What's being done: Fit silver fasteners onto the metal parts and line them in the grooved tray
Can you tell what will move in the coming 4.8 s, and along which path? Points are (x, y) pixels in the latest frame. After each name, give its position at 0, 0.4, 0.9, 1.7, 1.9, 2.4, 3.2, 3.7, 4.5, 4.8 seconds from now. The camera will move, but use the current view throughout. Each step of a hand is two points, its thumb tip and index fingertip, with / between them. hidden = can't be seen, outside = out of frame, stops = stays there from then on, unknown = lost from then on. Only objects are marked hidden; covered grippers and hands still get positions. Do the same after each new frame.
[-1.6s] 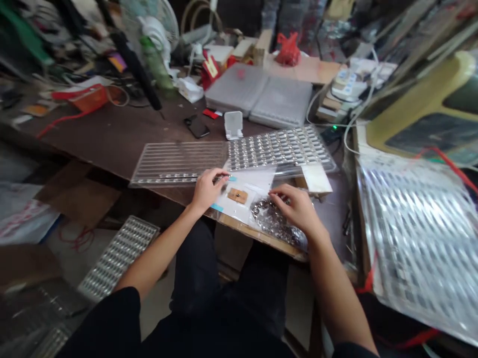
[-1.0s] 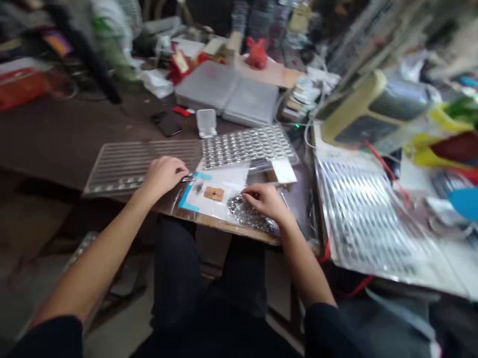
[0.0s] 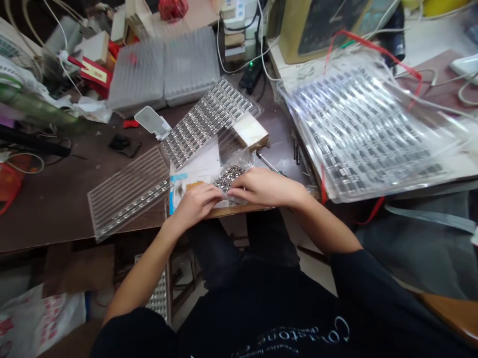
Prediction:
small metal part: hidden hidden (215, 151) (174, 176) (178, 190) (179, 189) (189, 192) (176, 190) (193, 191) (194, 188)
left hand: (220, 198)/(225, 200) (215, 180)/(218, 177) (215, 150)/(217, 154) (174, 175)/(181, 173) (180, 188)/(180, 184) (183, 187)/(184, 185) (191, 191)/(193, 189) (181, 188)/(182, 186) (194, 187)/(194, 186) (196, 186)/(196, 187)
right hand: (229, 192)/(239, 198) (233, 182)/(231, 178) (235, 190)/(232, 184) (202, 184)/(200, 187) (195, 188)/(193, 190) (197, 190)/(195, 191) (228, 184)/(227, 187) (200, 183)/(195, 188) (201, 165)/(197, 168) (205, 168)/(203, 170)

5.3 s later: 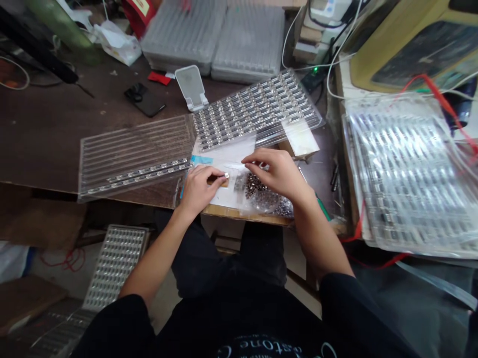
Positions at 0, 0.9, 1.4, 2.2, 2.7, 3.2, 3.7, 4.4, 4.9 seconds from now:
small metal part: (220, 177) (185, 163) hidden hidden hidden hidden hidden hidden hidden
small metal part: hidden hidden hidden (199, 163) (197, 170) (208, 176) (197, 172) (192, 172) (194, 171)
left hand: (225, 176)/(223, 177) (183, 155)/(183, 155) (196, 145)/(198, 146) (202, 163)/(204, 158) (200, 169)/(202, 168) (210, 174)/(211, 175) (199, 166)/(202, 165) stops
right hand: (248, 163)/(240, 166) (249, 167)/(239, 169) (254, 193)/(249, 189) (241, 178)/(234, 179) (220, 178)/(214, 180) (233, 167)/(225, 168) (225, 176)/(216, 172) (225, 173)/(222, 173) (224, 173)/(219, 167)

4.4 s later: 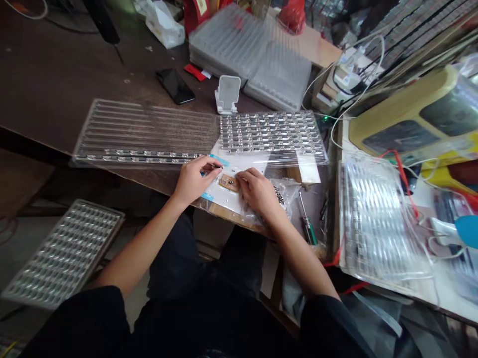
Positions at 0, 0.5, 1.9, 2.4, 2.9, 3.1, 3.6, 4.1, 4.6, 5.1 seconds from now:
small metal part: (212, 169) (213, 168) (221, 175) (226, 182) (225, 181) (221, 172) (216, 169) (233, 180) stops
left hand: (220, 168)/(222, 166) (220, 169)/(222, 167) (228, 175)/(228, 173) (232, 182)/(231, 181) (230, 178)/(230, 178) (227, 172)/(226, 170) (223, 171)/(221, 166) (238, 181)/(236, 179) stops
right hand: (240, 178)/(234, 177) (238, 179)/(233, 171) (247, 178)/(238, 175) (268, 202)/(263, 198) (262, 197)/(257, 199) (259, 192)/(252, 194) (234, 183)/(227, 183) (260, 184)/(254, 186) (267, 186)/(260, 188) (266, 189)/(258, 191)

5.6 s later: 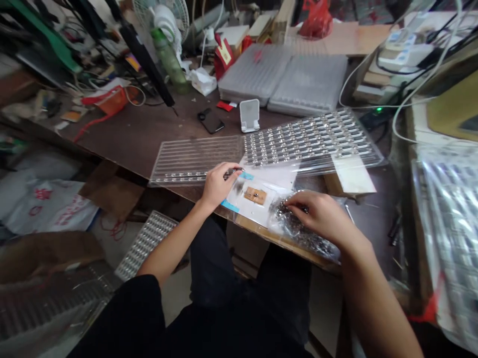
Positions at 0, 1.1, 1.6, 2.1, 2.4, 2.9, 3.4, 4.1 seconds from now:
small metal part: hidden hidden hidden (254, 160) (244, 177) (240, 174) (240, 185) (249, 194)
left hand: (238, 169)/(239, 168) (227, 169)/(227, 171) (254, 166)/(256, 166) (260, 163)/(260, 164) (250, 178)/(251, 177) (244, 175)/(246, 173) (247, 185)/(247, 183) (254, 194)/(253, 193)
right hand: (290, 205)/(284, 207) (294, 209)/(286, 210) (292, 211)/(287, 213) (293, 207)/(286, 209) (291, 199)/(288, 200) (260, 193)/(250, 195) (260, 196)/(252, 195) (298, 211)/(295, 212)

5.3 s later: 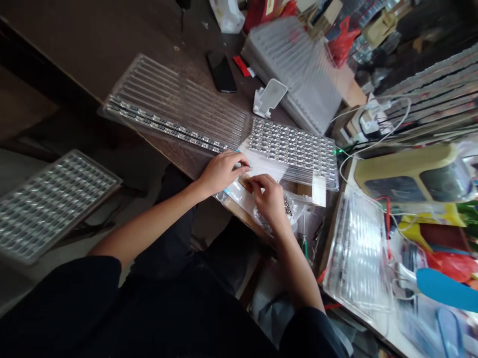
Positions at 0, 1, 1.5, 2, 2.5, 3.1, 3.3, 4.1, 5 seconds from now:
small metal part: (242, 166) (254, 180) (255, 181) (255, 175) (232, 149) hidden hidden hidden hidden
small metal part: hidden hidden hidden hidden hidden hidden (303, 162) (311, 174) hidden
left hand: (247, 168)/(248, 167) (258, 182)/(255, 183) (259, 183)/(255, 184) (262, 174)/(259, 175) (240, 142)/(236, 144) (266, 144)/(259, 145) (310, 166)/(305, 165) (317, 178)/(308, 174) unknown
right hand: (253, 181)/(246, 182) (283, 191)/(273, 189) (281, 193)/(271, 190) (281, 194)/(271, 191) (282, 195)/(271, 191) (274, 210)/(273, 202) (274, 208)/(273, 203) (277, 201)/(272, 196) (254, 185)/(249, 182)

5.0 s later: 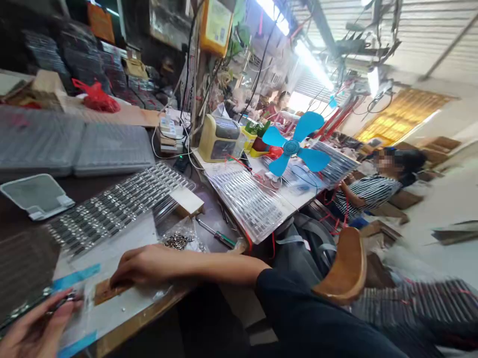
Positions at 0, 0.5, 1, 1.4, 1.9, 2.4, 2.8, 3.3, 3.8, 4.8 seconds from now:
small metal part: hidden hidden (73, 303) (81, 295) (100, 285) (62, 307) (55, 303) (65, 297) (110, 282) hidden
right hand: (116, 283)/(109, 286) (120, 289)/(106, 293) (145, 263)/(137, 262) (165, 258)/(161, 251) (168, 255)/(158, 262) (199, 172)/(192, 174) (114, 276)/(102, 285) (118, 281)/(99, 298) (151, 252)/(143, 259) (157, 254)/(149, 262)

